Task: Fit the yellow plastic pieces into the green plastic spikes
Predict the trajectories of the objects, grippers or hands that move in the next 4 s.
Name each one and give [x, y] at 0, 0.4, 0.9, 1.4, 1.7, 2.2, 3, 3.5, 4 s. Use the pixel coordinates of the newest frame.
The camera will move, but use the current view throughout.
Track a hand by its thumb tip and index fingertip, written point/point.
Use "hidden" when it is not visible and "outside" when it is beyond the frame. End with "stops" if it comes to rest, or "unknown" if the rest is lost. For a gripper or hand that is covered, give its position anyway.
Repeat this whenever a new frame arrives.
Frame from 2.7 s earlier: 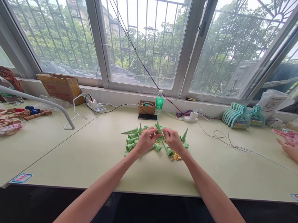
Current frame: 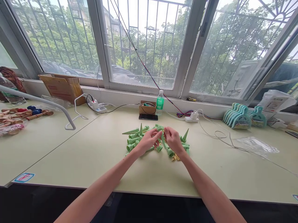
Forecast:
green plastic spike: [163, 138] [163, 139] [162, 137] [162, 133] [163, 135] [163, 132] [159, 129] [160, 130] [164, 134]
left hand: [164, 132]/[157, 137] [164, 133]/[157, 137] [164, 135]/[156, 137] [162, 136]/[163, 133] [160, 137]/[165, 133] [162, 132]/[159, 128] [163, 131]/[158, 138] [163, 134]/[159, 138] [161, 138]/[164, 138]
right hand: [164, 128]/[167, 136] [164, 128]/[167, 137] [165, 128]/[167, 137] [164, 128]/[168, 137] [163, 130]/[169, 137] [165, 127]/[169, 136] [164, 129]/[167, 137] [163, 130]/[168, 138] [163, 135]/[169, 140]

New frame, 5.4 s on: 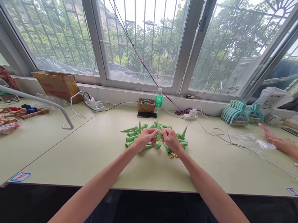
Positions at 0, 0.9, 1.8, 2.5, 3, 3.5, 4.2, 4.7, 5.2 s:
left hand: [161, 131]/[157, 138] [160, 129]/[159, 130] [158, 128]/[158, 136] [158, 128]/[157, 137] [158, 128]/[156, 137] [158, 128]/[156, 136] [160, 127]/[158, 134] [162, 131]/[157, 132] [164, 137]/[161, 138]
right hand: [161, 128]/[166, 137] [159, 129]/[165, 136] [156, 133]/[162, 138] [156, 134]/[162, 138] [154, 134]/[162, 138] [154, 134]/[162, 138] [156, 133]/[164, 136] [164, 125]/[166, 133] [167, 124]/[167, 132]

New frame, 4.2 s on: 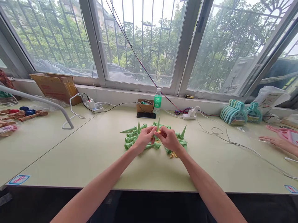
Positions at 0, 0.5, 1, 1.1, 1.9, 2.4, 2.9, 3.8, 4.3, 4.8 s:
green plastic spike: [158, 127] [157, 130] [158, 134] [158, 135] [159, 141] stops
left hand: [159, 128]/[157, 135] [161, 131]/[157, 132] [164, 138]/[161, 138] [163, 139]/[160, 139] [161, 142]/[158, 142] [161, 141]/[158, 141] [161, 132]/[157, 136] [161, 132]/[157, 137] [160, 131]/[157, 136] [163, 134]/[158, 134]
right hand: [155, 133]/[163, 137] [164, 126]/[165, 133] [166, 124]/[166, 132] [166, 124]/[166, 132] [165, 124]/[168, 132] [165, 131]/[165, 134] [166, 136]/[166, 138] [168, 139]/[167, 142] [165, 133]/[165, 136] [161, 127]/[162, 130]

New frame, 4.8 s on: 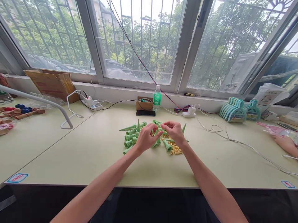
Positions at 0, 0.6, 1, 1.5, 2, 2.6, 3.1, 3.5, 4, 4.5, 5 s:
green plastic spike: [158, 140] [158, 140] [158, 140] [158, 140] [158, 140] [158, 140] [158, 140] [158, 140] [158, 139] [151, 125] [151, 124]
left hand: [162, 132]/[158, 132] [162, 131]/[159, 131] [161, 131]/[159, 131] [159, 129]/[161, 127] [158, 128]/[160, 129] [158, 128]/[158, 130] [160, 129]/[159, 131] [162, 134]/[159, 135] [161, 135]/[156, 139] [155, 125]/[152, 130] [155, 125]/[153, 129]
right hand: [161, 125]/[162, 128] [160, 126]/[160, 128] [161, 125]/[161, 127] [162, 124]/[162, 125] [162, 124]/[162, 127] [163, 123]/[163, 126] [166, 120]/[166, 123] [166, 121]/[166, 123] [166, 121]/[165, 122] [164, 122]/[163, 126] [163, 123]/[163, 127]

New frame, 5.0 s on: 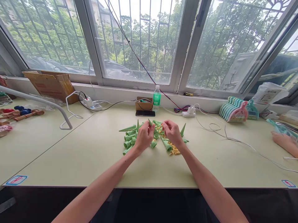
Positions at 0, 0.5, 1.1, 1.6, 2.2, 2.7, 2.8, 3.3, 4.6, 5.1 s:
small yellow plastic piece: [162, 124] [161, 125] [159, 126] stops
right hand: [163, 123]/[162, 127] [162, 124]/[162, 129] [159, 126]/[160, 131] [159, 126]/[162, 134] [158, 126]/[164, 136] [158, 128]/[158, 133] [158, 128]/[159, 133] [158, 127]/[163, 136] stops

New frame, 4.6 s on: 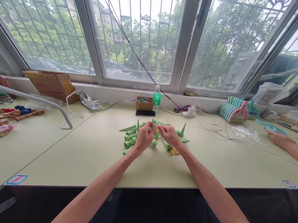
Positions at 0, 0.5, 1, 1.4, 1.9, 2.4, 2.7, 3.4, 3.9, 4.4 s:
right hand: [158, 126]/[163, 135] [158, 127]/[163, 134] [158, 127]/[161, 132] [158, 127]/[163, 135] [157, 128]/[161, 134] [158, 128]/[160, 133] [158, 128]/[160, 134] [158, 128]/[160, 134] [157, 130]/[158, 132] [158, 129]/[162, 134]

